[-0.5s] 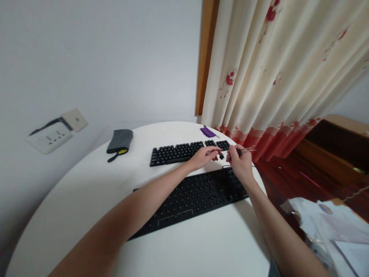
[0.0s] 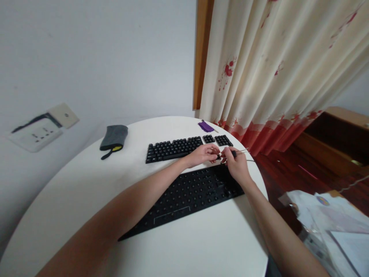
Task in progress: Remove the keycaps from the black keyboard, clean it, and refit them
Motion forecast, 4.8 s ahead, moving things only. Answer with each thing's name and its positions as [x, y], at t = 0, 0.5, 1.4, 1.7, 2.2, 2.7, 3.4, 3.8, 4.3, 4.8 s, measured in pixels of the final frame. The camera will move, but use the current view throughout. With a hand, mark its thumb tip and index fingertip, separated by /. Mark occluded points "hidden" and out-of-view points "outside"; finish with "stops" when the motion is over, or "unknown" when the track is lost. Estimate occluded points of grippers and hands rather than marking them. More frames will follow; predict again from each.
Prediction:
wire keycap puller with black handle: [234, 154] [229, 156] [239, 153] [240, 153] [240, 153] [240, 154] [241, 154] [247, 174] [238, 187] [246, 185]
black keycap: [219, 157] [219, 158] [208, 139] [209, 147] [209, 149] [209, 149] [208, 149] [208, 148] hidden hidden
left hand: [220, 159]/[220, 154] [220, 161]/[221, 156] [212, 142]/[211, 141] [213, 150]/[212, 149] [212, 151]/[210, 149] [211, 150]/[210, 149] [210, 150]/[209, 148] [212, 148]/[212, 146] [211, 148]/[212, 149] [211, 148]/[213, 149]
right hand: [225, 147]/[222, 155] [223, 151]/[220, 158] [234, 145]/[229, 152] [234, 145]/[229, 152] [234, 145]/[229, 152] [234, 145]/[229, 152] [235, 145]/[230, 152] [236, 168]/[239, 176] [228, 183]/[232, 191] [235, 178]/[238, 190]

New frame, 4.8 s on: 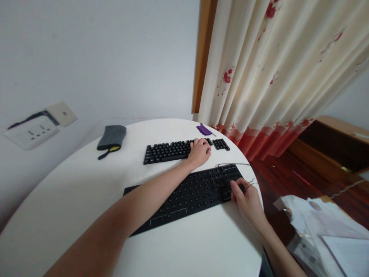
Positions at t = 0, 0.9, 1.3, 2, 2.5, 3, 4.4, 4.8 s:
wire keycap puller with black handle: [242, 188] [235, 153] [234, 154] [230, 155] [235, 153] stops
black keycap: hidden [218, 157] [218, 158] [216, 154] [215, 153] [209, 152] stops
left hand: [209, 151]/[211, 152] [223, 155]/[223, 152] [223, 157]/[221, 153] [223, 160]/[220, 155] [221, 156]/[223, 154] [215, 152]/[216, 151] [211, 153]/[214, 144] [212, 154]/[213, 144]
right hand: [231, 182]/[234, 193] [228, 146]/[225, 153] [226, 148]/[225, 155] [222, 151]/[219, 155] [228, 147]/[226, 154] stops

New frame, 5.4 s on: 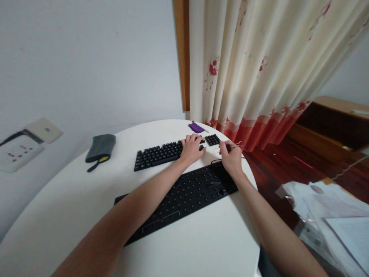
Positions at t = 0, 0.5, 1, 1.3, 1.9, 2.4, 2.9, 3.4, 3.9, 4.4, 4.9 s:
wire keycap puller with black handle: [228, 147] [242, 170] [234, 182] [233, 183] [239, 160] [225, 148] [226, 149] [233, 148] stops
black keycap: hidden hidden hidden hidden hidden [211, 153] [208, 152] [207, 143] [205, 148] stops
left hand: [205, 147]/[204, 141] [195, 142]/[201, 138] [196, 143]/[202, 138] [196, 143]/[202, 139] [205, 143]/[210, 143] [216, 153]/[219, 149] [215, 155]/[217, 153] [209, 144]/[210, 143] [208, 149]/[210, 147] [208, 144]/[209, 138] [195, 144]/[198, 144]
right hand: [222, 141]/[220, 150] [231, 163]/[231, 175] [224, 178]/[227, 188] [223, 179]/[226, 189] [228, 152]/[227, 163] [218, 142]/[216, 150] [221, 143]/[218, 151] [228, 141]/[225, 150] [226, 142]/[222, 150] stops

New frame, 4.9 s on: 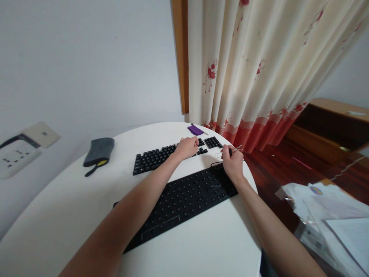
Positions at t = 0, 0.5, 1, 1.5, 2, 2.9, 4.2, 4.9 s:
wire keycap puller with black handle: [230, 152] [230, 152] [230, 152] [238, 150] [257, 176] [248, 177] [244, 182] [247, 183]
left hand: [194, 147]/[198, 147] [198, 149]/[199, 148] [199, 155]/[201, 147] [203, 145]/[201, 143] [208, 147]/[209, 150] [208, 147]/[208, 151] stops
right hand: [225, 145]/[222, 154] [225, 145]/[222, 154] [225, 145]/[222, 154] [233, 143]/[228, 152] [245, 170]/[247, 180] [236, 174]/[242, 184] [233, 177]/[237, 188] [237, 177]/[238, 189]

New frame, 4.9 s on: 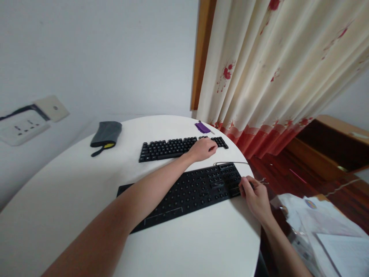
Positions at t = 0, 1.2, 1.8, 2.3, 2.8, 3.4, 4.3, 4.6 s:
wire keycap puller with black handle: [251, 185] [247, 189] [257, 181] [243, 152] [238, 155] [242, 155] [249, 154] [249, 154]
black keycap: hidden hidden hidden [229, 154] [224, 158] [218, 147] stops
left hand: [215, 148]/[215, 152] [215, 148]/[215, 152] [216, 148]/[216, 152] [221, 144]/[222, 147] [223, 161]/[226, 155] [224, 148]/[225, 146] [221, 149]/[220, 149] [221, 149]/[220, 149]
right hand: [242, 178]/[242, 189] [238, 182]/[239, 191] [250, 173]/[246, 186] [243, 142]/[240, 151] [232, 148]/[229, 156] [238, 148]/[234, 155] [246, 147]/[240, 153] [246, 146]/[239, 153]

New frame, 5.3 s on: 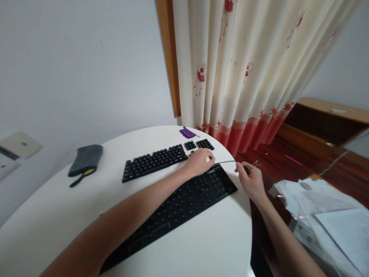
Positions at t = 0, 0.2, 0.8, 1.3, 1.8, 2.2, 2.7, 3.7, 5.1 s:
wire keycap puller with black handle: [246, 168] [244, 176] [242, 178] [245, 173] [235, 174] [235, 165] hidden hidden hidden
black keycap: hidden hidden hidden [227, 178] [222, 177] [220, 164] [220, 157] [213, 153] [211, 151]
left hand: [214, 158]/[214, 162] [223, 175]/[222, 179] [223, 177]/[223, 180] [227, 181]/[231, 176] [226, 180]/[229, 173] [222, 170]/[221, 160] [205, 150]/[206, 150] [195, 149]/[199, 149] [195, 148]/[200, 149]
right hand: [237, 163]/[237, 173] [234, 171]/[236, 181] [233, 174]/[235, 186] [234, 166]/[234, 177] [227, 167]/[225, 172] [229, 162]/[224, 164] [219, 159]/[217, 156] [213, 155]/[211, 148] [212, 154]/[211, 148]

